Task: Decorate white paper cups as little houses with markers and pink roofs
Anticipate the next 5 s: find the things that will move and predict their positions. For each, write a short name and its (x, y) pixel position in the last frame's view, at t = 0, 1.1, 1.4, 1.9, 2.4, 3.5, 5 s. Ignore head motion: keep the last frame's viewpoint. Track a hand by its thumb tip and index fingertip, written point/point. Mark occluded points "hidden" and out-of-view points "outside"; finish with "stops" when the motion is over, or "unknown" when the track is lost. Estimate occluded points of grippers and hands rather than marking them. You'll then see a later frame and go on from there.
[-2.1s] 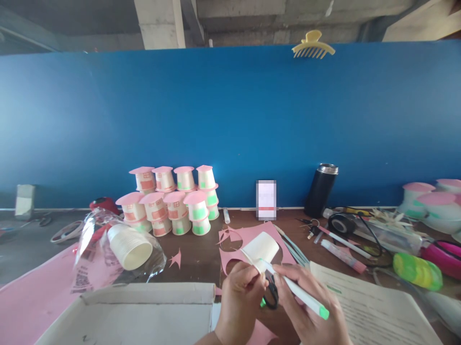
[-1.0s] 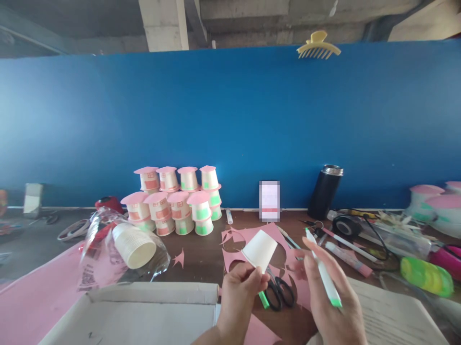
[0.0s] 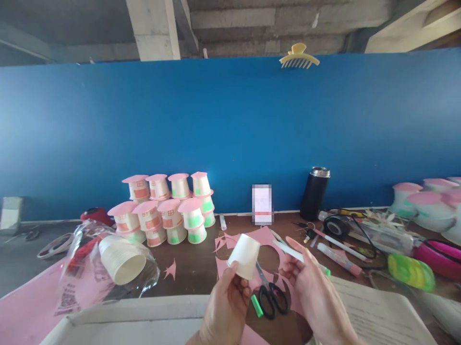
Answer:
white paper cup: (244, 256) (250, 259) stops
white marker with green end: (300, 257) (296, 283) (293, 283) (292, 282) (291, 280) (305, 280) (291, 284)
left hand: (237, 263)/(239, 266) (248, 274)/(246, 277) (249, 275)/(251, 278) (254, 276)/(254, 281) (253, 276)/(257, 282) (251, 273)/(253, 284) (252, 272)/(254, 280)
right hand: (305, 251)/(290, 241) (279, 280)/(273, 267) (277, 281)/(272, 269) (277, 279)/(271, 269) (277, 280)/(271, 273) (288, 277)/(281, 262) (276, 281)/(271, 269)

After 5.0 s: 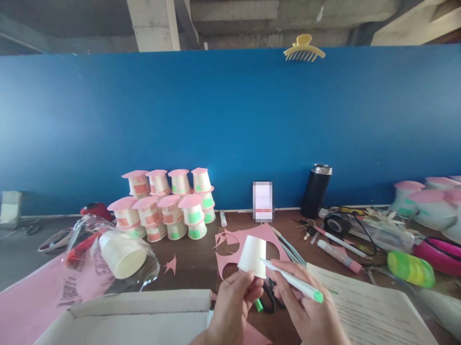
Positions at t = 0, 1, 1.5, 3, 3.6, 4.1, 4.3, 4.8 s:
white paper cup: (253, 257) (253, 257) (253, 260) (253, 260) (252, 259) (253, 258) (254, 258) (243, 251)
white marker with green end: (292, 280) (286, 284) (295, 277) (295, 277) (288, 281) (305, 278) (303, 278) (301, 280)
left hand: (253, 268)/(255, 275) (254, 269)/(257, 280) (258, 271)/(261, 281) (258, 270)/(262, 280) (256, 270)/(259, 282) (246, 267)/(247, 268) (245, 267)/(247, 268) (248, 261)/(252, 271)
right hand: (277, 277)/(272, 265) (273, 282)/(267, 274) (278, 273)/(273, 263) (280, 274)/(273, 266) (273, 277)/(267, 279) (290, 272)/(284, 256) stops

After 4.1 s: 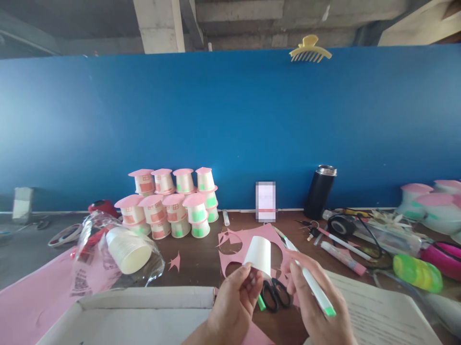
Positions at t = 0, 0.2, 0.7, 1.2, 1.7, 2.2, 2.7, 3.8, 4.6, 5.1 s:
white paper cup: (259, 256) (260, 256) (249, 248) (255, 257) (278, 256) stops
white marker with green end: (309, 278) (307, 278) (304, 280) (301, 280) (307, 281) (304, 281) (303, 282) (291, 265) (291, 274) (293, 273)
green marker cap: (261, 303) (261, 303) (261, 303) (266, 313) (265, 281) (264, 281) (256, 272) (253, 268) (258, 270) (262, 273)
left hand: (249, 266)/(251, 267) (248, 266)/(250, 267) (252, 260)/(255, 270) (271, 311)/(263, 288) (264, 290)/(268, 272) (264, 285)/(268, 280) (253, 264)/(251, 269) (248, 260)/(247, 266) (254, 263)/(252, 268) (256, 266)/(255, 276)
right hand: (294, 272)/(288, 256) (291, 272)/(284, 257) (290, 272)/(285, 255) (286, 274)/(282, 257) (294, 277)/(281, 262) (290, 279)/(281, 276) (289, 278)/(282, 278) (288, 263)/(282, 265) (277, 271)/(273, 273) (278, 269)/(278, 283)

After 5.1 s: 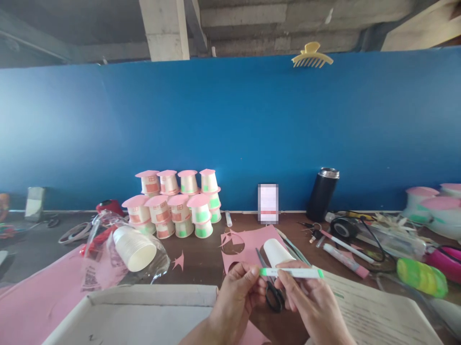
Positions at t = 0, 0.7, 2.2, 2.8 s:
white paper cup: (278, 255) (278, 255) (256, 259) (250, 247)
white marker with green end: (294, 273) (321, 256) (309, 260) (309, 260)
green marker cap: (264, 272) (304, 245) (299, 268) (299, 268)
left hand: (258, 266)/(257, 276) (271, 279)/(268, 275) (261, 268)/(270, 275) (253, 264)/(262, 293)
right hand: (280, 269)/(279, 283) (310, 245)/(308, 247) (272, 278)/(265, 255) (318, 219)/(312, 217)

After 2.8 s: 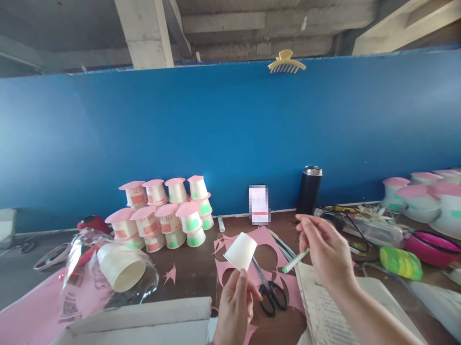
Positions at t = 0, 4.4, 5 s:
right hand: (302, 218)/(298, 216) (264, 250)/(257, 250) (257, 248)/(250, 251)

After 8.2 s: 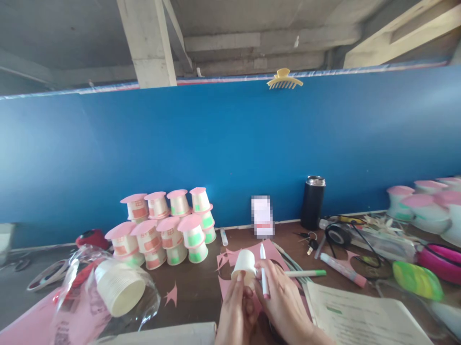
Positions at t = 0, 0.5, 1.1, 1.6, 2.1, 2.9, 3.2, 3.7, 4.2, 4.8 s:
white paper cup: (244, 265) (236, 261) (240, 263) (243, 266) (247, 267) stops
white marker with pink end: (264, 269) (269, 287) (282, 305) (284, 307) (283, 305) (284, 303) stops
left hand: (243, 272)/(247, 289) (232, 274)/(236, 277) (242, 276)/(245, 276) (239, 277)/(246, 283) (247, 281)/(253, 287) (256, 287)/(263, 290) (258, 287)/(263, 294) (256, 286)/(262, 296) (258, 288)/(264, 299) (259, 289)/(265, 306)
right hand: (264, 282)/(256, 275) (274, 297)/(256, 278) (269, 294)/(266, 287) (268, 299)/(263, 288) (267, 295)/(262, 287) (267, 292)/(263, 287) (268, 292)/(264, 287) stops

